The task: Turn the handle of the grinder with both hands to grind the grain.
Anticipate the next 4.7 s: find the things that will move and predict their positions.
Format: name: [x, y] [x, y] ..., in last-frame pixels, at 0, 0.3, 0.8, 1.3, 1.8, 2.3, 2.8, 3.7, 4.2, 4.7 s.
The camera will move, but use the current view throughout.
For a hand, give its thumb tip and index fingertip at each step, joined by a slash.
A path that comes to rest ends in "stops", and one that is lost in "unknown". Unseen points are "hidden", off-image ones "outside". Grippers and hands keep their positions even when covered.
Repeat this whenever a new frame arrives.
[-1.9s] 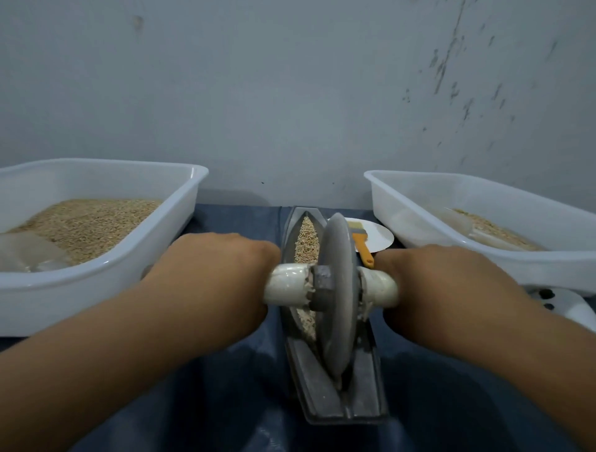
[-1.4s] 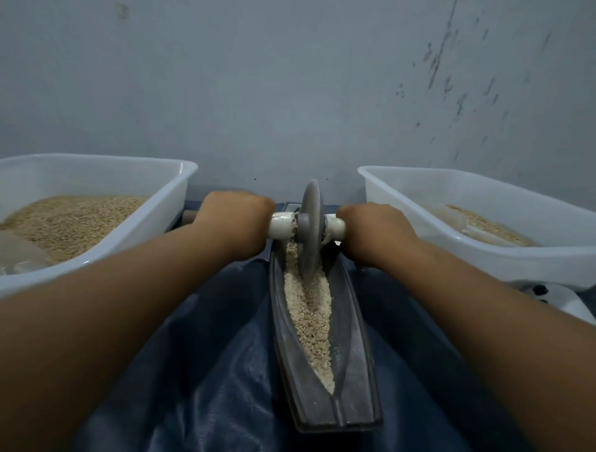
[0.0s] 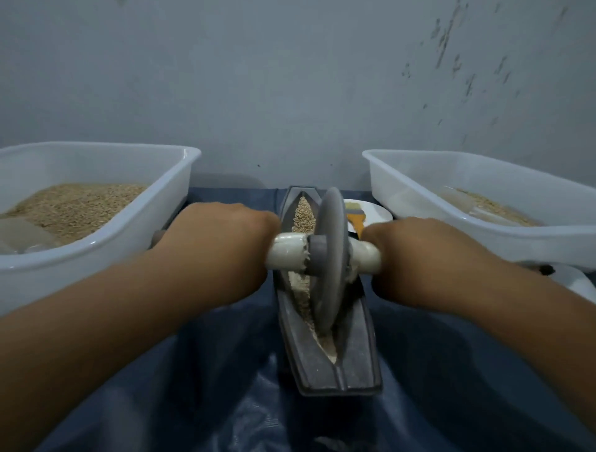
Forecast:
metal grinding wheel with axle handles: [329, 255] [327, 249] [311, 231] [319, 240] [317, 233] [325, 246] [316, 231] [316, 225] [327, 262] [317, 228]
left hand: [259, 252]/[257, 244] [259, 248]/[259, 239] [262, 235]/[261, 225] [260, 243]/[261, 233] [262, 233]/[261, 223] [262, 243]/[261, 234] [264, 229]/[262, 220] [266, 225]/[263, 213] [255, 270]/[254, 257] [268, 228]/[266, 216]
right hand: [385, 273]/[379, 264] [378, 263]/[367, 254] [356, 237]/[352, 228] [364, 248]/[354, 238] [358, 239]/[354, 231] [368, 259]/[366, 252] [358, 236]/[357, 229] [356, 228]/[355, 223] [384, 274]/[381, 266] [359, 230]/[354, 225]

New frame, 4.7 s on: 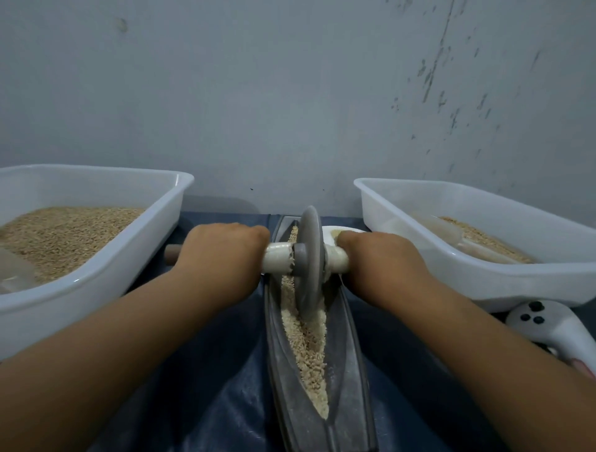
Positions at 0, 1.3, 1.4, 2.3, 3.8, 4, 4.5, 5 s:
metal grinding wheel with axle handles: [309, 260] [335, 306] [332, 307] [325, 302] [304, 239] [305, 248] [312, 277] [308, 264]
left hand: [259, 259]/[257, 248] [248, 302]/[246, 293] [248, 304]/[247, 290] [251, 290]/[248, 284] [256, 242]/[259, 233] [255, 253]/[258, 240] [252, 277]/[252, 268] [254, 267]/[254, 256]
right hand: [351, 263]/[346, 257] [396, 333]/[385, 320] [393, 329]/[385, 318] [382, 317]/[381, 308] [341, 248]/[334, 241] [346, 258]/[339, 249] [358, 283]/[350, 273] [345, 269]/[341, 260]

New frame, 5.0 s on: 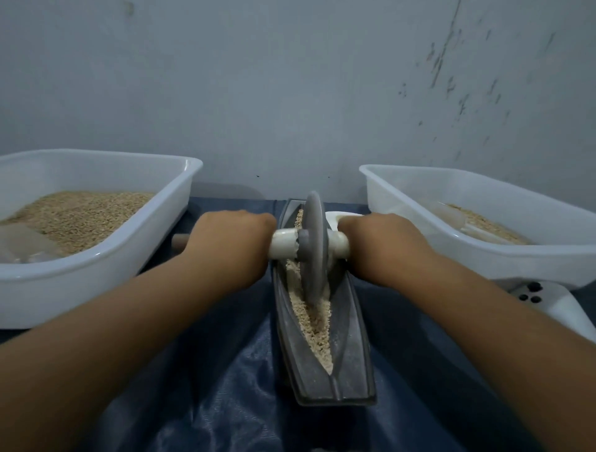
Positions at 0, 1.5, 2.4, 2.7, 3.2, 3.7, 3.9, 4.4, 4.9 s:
metal grinding wheel with axle handles: [314, 245] [310, 224] [310, 227] [314, 247] [312, 234] [311, 259] [313, 263] [307, 229] [327, 276]
left hand: [262, 247]/[263, 236] [266, 228]/[270, 216] [261, 230]/[263, 218] [258, 249]/[256, 237] [249, 234]/[247, 225] [235, 264]/[229, 261] [231, 268]/[225, 264] [244, 239]/[244, 230] [224, 276]/[220, 268]
right hand: [350, 250]/[346, 241] [348, 239]/[342, 227] [349, 235]/[348, 227] [363, 253]/[355, 244] [361, 246]/[359, 238] [374, 257]/[373, 251] [386, 265]/[391, 257] [368, 239]/[371, 230] [398, 294]/[405, 285]

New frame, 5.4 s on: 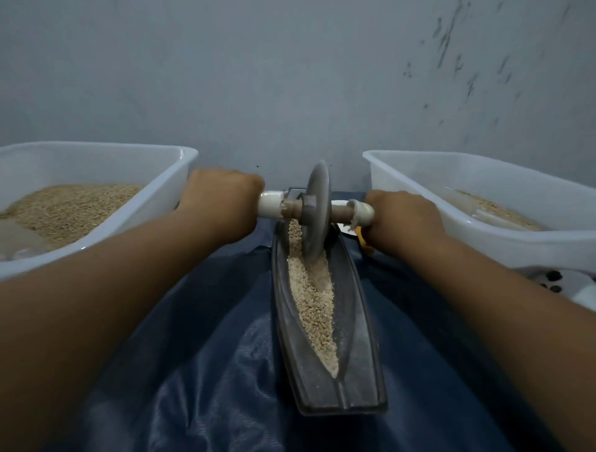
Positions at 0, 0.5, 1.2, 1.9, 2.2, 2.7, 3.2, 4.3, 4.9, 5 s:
metal grinding wheel with axle handles: [317, 211] [328, 271] [308, 203] [321, 265] [314, 246] [311, 214] [320, 261] [324, 262] [311, 252] [315, 264]
left hand: [248, 205]/[251, 200] [219, 278]/[220, 265] [243, 209]/[245, 205] [229, 260]/[222, 258] [237, 255]/[235, 247] [243, 220]/[244, 215] [229, 262]/[225, 255] [231, 257]/[226, 254] [238, 258]/[235, 249] [228, 270]/[223, 264]
right hand: [373, 227]/[373, 219] [408, 283]/[420, 277] [373, 209]/[371, 204] [409, 276]/[414, 267] [383, 254]/[387, 247] [372, 227]/[374, 217] [399, 271]/[404, 265] [397, 276]/[403, 270] [381, 255]/[386, 249] [390, 268]/[402, 262]

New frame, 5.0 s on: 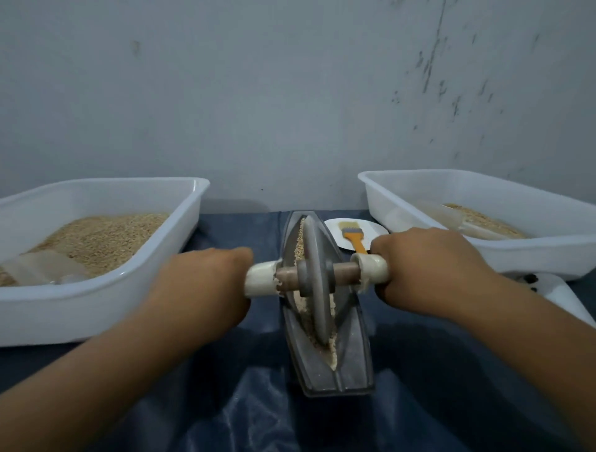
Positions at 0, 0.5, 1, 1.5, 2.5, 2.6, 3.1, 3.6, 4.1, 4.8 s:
metal grinding wheel with axle handles: [317, 277] [313, 249] [316, 256] [322, 282] [320, 266] [318, 250] [324, 258] [317, 261] [318, 259] [308, 227]
left hand: [241, 285]/[237, 279] [257, 257]/[255, 248] [254, 257]/[252, 250] [235, 292]/[234, 285] [252, 266]/[248, 261] [256, 253]/[254, 246] [259, 253]/[257, 246] [253, 266]/[250, 260] [257, 260]/[254, 253] [255, 234]/[259, 230]
right hand: [382, 278]/[391, 272] [367, 255]/[366, 250] [372, 261]/[372, 258] [390, 284]/[401, 276] [377, 273]/[381, 268] [369, 259]/[368, 253] [373, 277]/[376, 268] [375, 268]/[377, 261] [375, 268]/[375, 260] [364, 226]/[363, 222]

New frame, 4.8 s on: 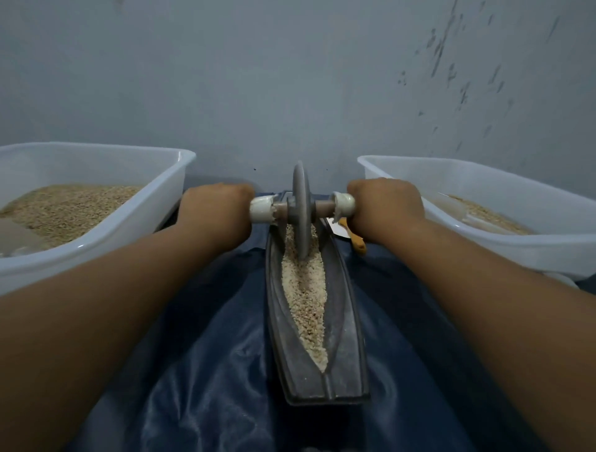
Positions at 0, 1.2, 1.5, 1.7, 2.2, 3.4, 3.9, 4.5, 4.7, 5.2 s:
metal grinding wheel with axle handles: [301, 210] [320, 250] [323, 272] [304, 231] [314, 254] [318, 269] [302, 216] [309, 252] [307, 217] [324, 273]
left hand: [242, 213]/[247, 209] [247, 242]/[244, 232] [219, 270]/[218, 262] [243, 234]/[237, 228] [233, 253]/[228, 247] [225, 273]/[226, 266] [240, 220]/[242, 215] [228, 261]/[227, 253] [241, 221]/[245, 215] [218, 274]/[221, 265]
right hand: [363, 212]/[362, 208] [374, 269]/[380, 263] [401, 294]/[408, 287] [366, 242]/[367, 232] [383, 273]/[384, 265] [401, 288]/[404, 279] [367, 218]/[366, 212] [374, 260]/[380, 254] [363, 226]/[367, 221] [407, 301]/[406, 286]

